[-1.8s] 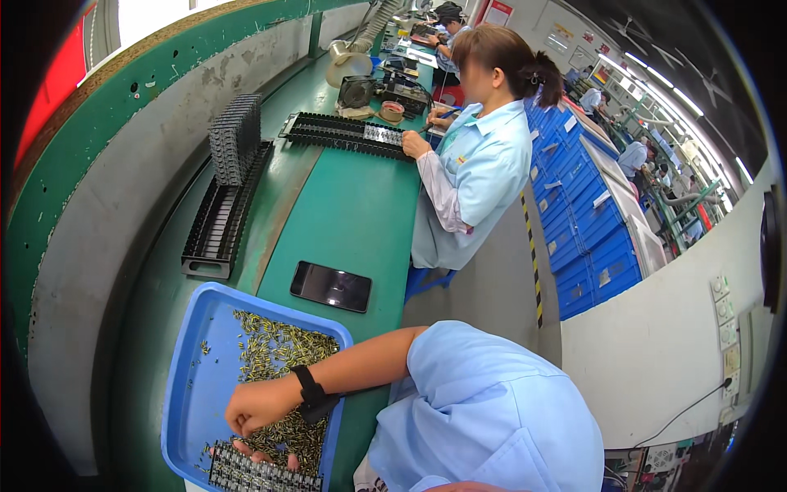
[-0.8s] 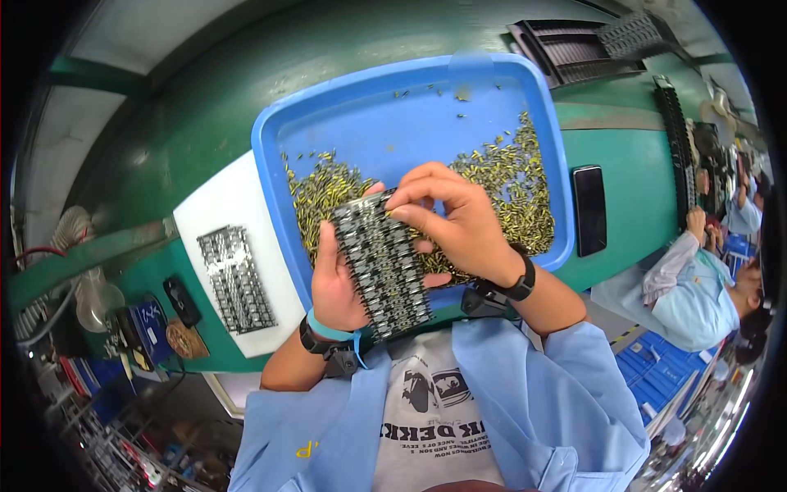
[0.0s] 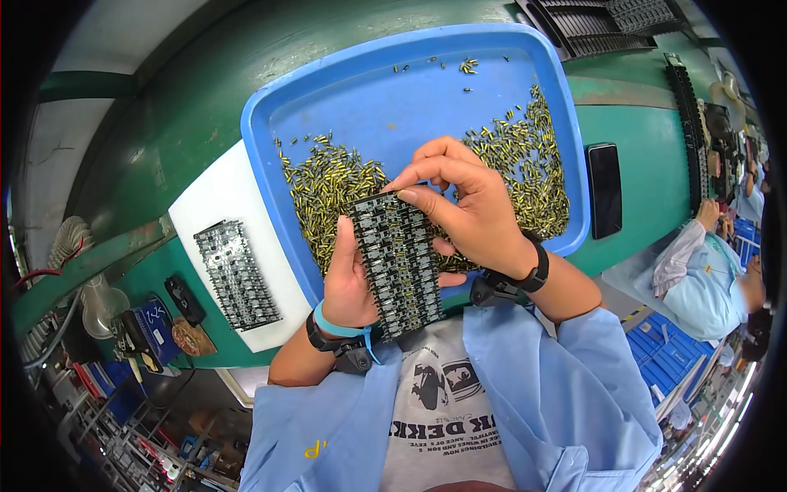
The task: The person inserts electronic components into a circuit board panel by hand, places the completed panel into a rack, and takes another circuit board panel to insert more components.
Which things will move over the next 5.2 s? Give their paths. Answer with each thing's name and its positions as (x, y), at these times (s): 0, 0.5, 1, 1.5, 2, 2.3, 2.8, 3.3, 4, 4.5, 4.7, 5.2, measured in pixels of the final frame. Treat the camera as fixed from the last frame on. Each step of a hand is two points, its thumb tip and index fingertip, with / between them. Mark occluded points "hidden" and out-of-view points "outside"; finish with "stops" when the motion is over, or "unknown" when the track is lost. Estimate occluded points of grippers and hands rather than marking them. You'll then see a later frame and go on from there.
black circuit board panel: (397, 263) (400, 267) (401, 267) (396, 264) (380, 258) (378, 254) (375, 249) (379, 251) (390, 258) (395, 261) stops
small black and yellow capacitor: hidden hidden hidden hidden hidden hidden (406, 175) (413, 172) (395, 211) (393, 217) hidden hidden
left hand: (332, 215)/(427, 206) (334, 215)/(426, 207) (339, 217)/(426, 208) (338, 209)/(412, 187) (313, 211)/(381, 170) (313, 207)/(372, 166) (306, 207)/(364, 162) (306, 207)/(371, 164) (318, 211)/(391, 171) (328, 212)/(399, 176) stops
right hand: (406, 198)/(396, 184) (405, 202)/(400, 189) (414, 202)/(401, 191) (424, 209)/(395, 197) (428, 201)/(418, 183) (419, 222)/(416, 214) (415, 194)/(411, 189) (421, 183)/(413, 171) (410, 209)/(409, 199) (408, 222)/(405, 213) stops

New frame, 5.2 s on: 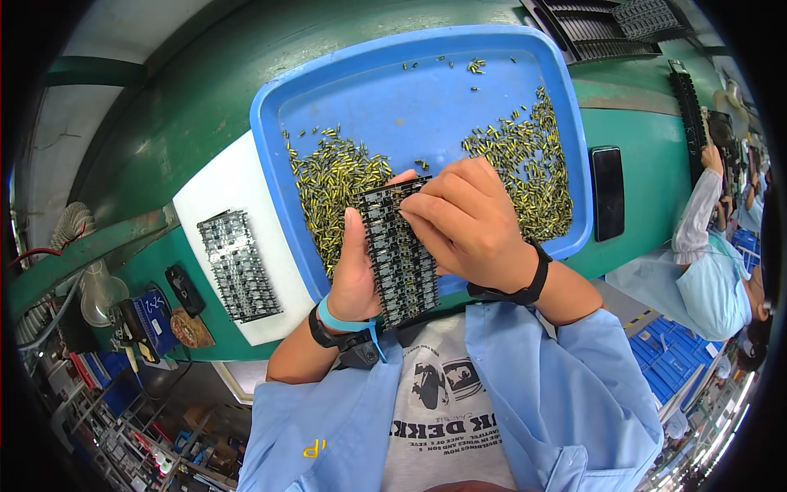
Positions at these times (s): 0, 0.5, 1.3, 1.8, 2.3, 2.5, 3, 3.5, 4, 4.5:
black circuit board panel: (401, 253) (403, 257) (403, 258) (403, 257) (398, 254) (397, 252) (370, 237) (368, 235) (373, 235) (375, 236)
left hand: (339, 203)/(406, 172) (355, 203)/(414, 182) (342, 198)/(422, 176) (344, 198)/(411, 172) (329, 197)/(403, 169) (327, 197)/(398, 168) (301, 193)/(356, 150) (292, 195)/(351, 148) (298, 196)/(362, 151) (297, 196)/(367, 152)
right hand: (415, 216)/(411, 205) (423, 227)/(411, 211) (415, 211)/(410, 202) (426, 218)/(406, 204) (418, 220)/(396, 204) (417, 221)/(396, 200) (415, 226)/(422, 221) (423, 207)/(423, 195) (415, 198)/(403, 188) (412, 196)/(405, 192)

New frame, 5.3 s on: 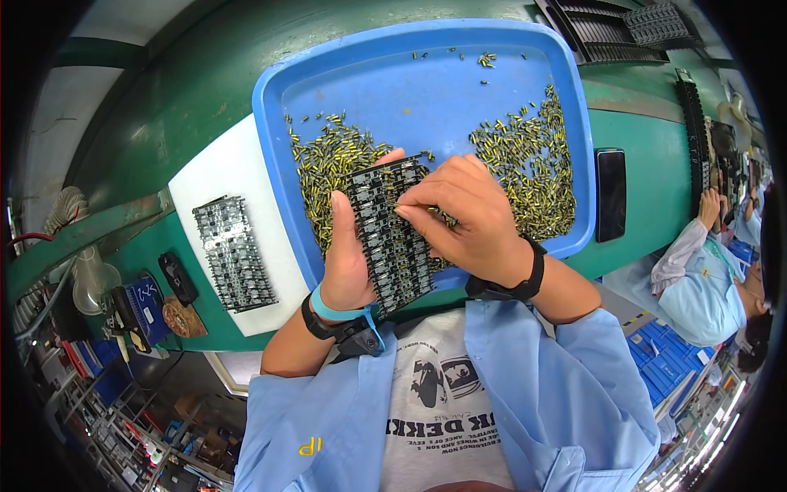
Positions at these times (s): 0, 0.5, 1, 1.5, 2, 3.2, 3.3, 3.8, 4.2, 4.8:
black circuit board panel: (392, 236) (398, 240) (400, 241) (374, 228) (375, 228) (390, 239) stops
small black and yellow capacitor: hidden hidden hidden hidden (410, 168) (395, 214) (394, 215) hidden hidden hidden
left hand: (320, 187)/(393, 152) (338, 191)/(404, 155) (334, 184)/(406, 155) (311, 175)/(375, 138) (309, 177)/(372, 139) (315, 182)/(392, 147) (317, 183)/(393, 148) (325, 184)/(402, 154) (327, 184)/(403, 154) (320, 181)/(396, 149)
right hand: (407, 212)/(410, 202) (406, 217)/(407, 207) (404, 209)/(433, 197) (424, 218)/(428, 216) (430, 182)/(422, 169) (412, 216)/(403, 203) (412, 218)/(402, 206) (411, 224)/(400, 213) (414, 224)/(401, 212) (416, 236)/(392, 222)

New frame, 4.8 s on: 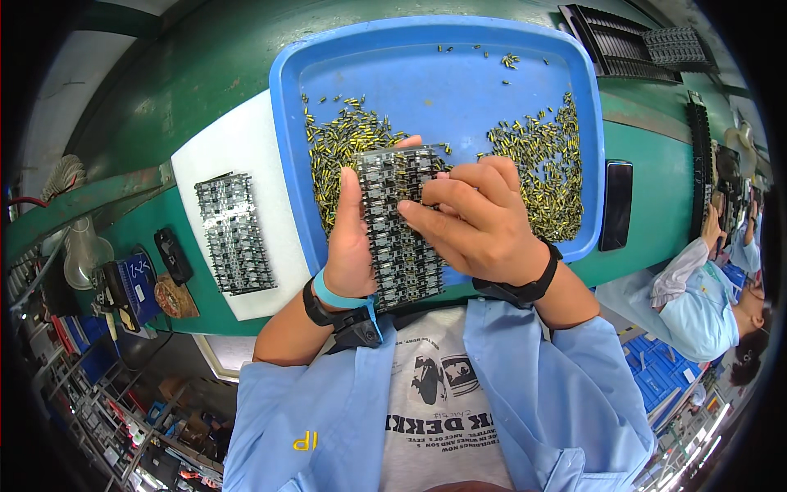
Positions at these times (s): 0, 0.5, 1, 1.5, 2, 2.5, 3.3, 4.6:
black circuit board panel: (401, 229) (384, 214) (378, 212) (387, 215) (390, 216) (391, 217) (399, 224) (378, 221)
left hand: (335, 162)/(414, 138) (316, 160)/(386, 122) (311, 160)/(377, 121) (313, 160)/(386, 124) (314, 162)/(392, 127) (319, 161)/(395, 127) (330, 159)/(405, 133) (326, 159)/(386, 127)
right hand: (428, 228)/(406, 211) (442, 202)/(444, 188) (441, 185)/(436, 176) (441, 177)/(434, 167) (437, 177)/(433, 174) (433, 191)/(429, 181) (418, 214)/(411, 204) (433, 224)/(425, 216)

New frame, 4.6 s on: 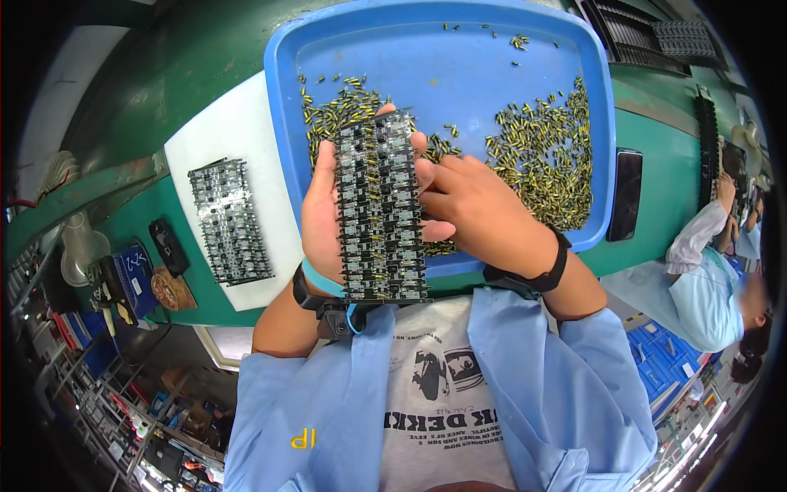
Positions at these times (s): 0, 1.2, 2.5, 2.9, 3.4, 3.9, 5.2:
black circuit board panel: (380, 207) (394, 210) (400, 208) (398, 206) (381, 199) stops
small black and yellow capacitor: hidden (449, 157) (404, 211) hidden hidden hidden hidden
left hand: (324, 143)/(387, 108) (318, 146)/(403, 109) (323, 144)/(400, 113) (322, 149)/(397, 113) (304, 144)/(377, 102) stops
right hand: (437, 210)/(429, 202) (454, 162)/(451, 148) (420, 213)/(410, 202) (428, 220)/(407, 213) (442, 206)/(431, 186) (436, 204)/(433, 187) (436, 194)/(436, 187)

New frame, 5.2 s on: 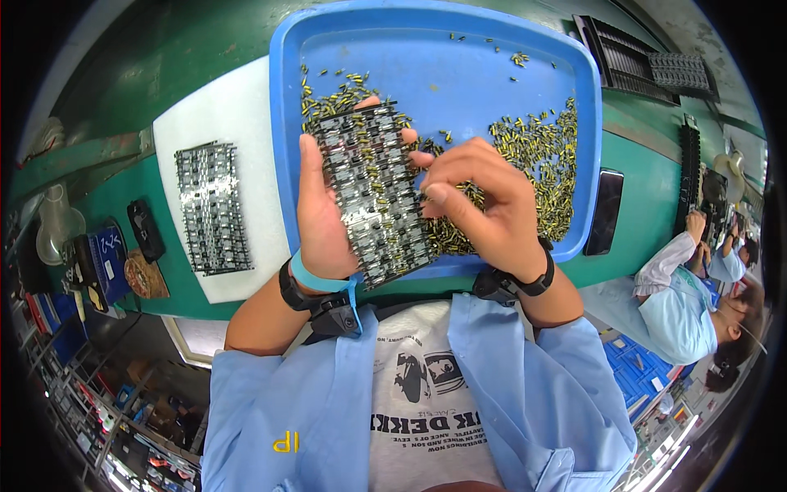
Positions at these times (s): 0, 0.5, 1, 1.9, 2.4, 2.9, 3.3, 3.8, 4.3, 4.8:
small black and yellow capacitor: (423, 192) (397, 225) hidden hidden hidden hidden hidden hidden hidden hidden
small black and yellow capacitor: hidden hidden hidden hidden hidden (424, 170) (439, 172) (434, 167) (403, 222) hidden
left hand: (297, 135)/(374, 101) (297, 137)/(379, 102) (301, 140)/(384, 105) (316, 133)/(391, 108) (307, 131)/(378, 101) (301, 133)/(375, 98) (293, 134)/(371, 100) (294, 134)/(379, 105) (302, 133)/(379, 108) (301, 133)/(382, 108)
right hand: (429, 196)/(430, 190) (409, 231)/(408, 222) (407, 229)/(406, 223) (402, 220)/(425, 203) (428, 218)/(425, 209) (432, 184)/(429, 167) (445, 178)/(441, 164) (441, 171)/(434, 156) (417, 216)/(411, 209) (410, 225)/(395, 221)

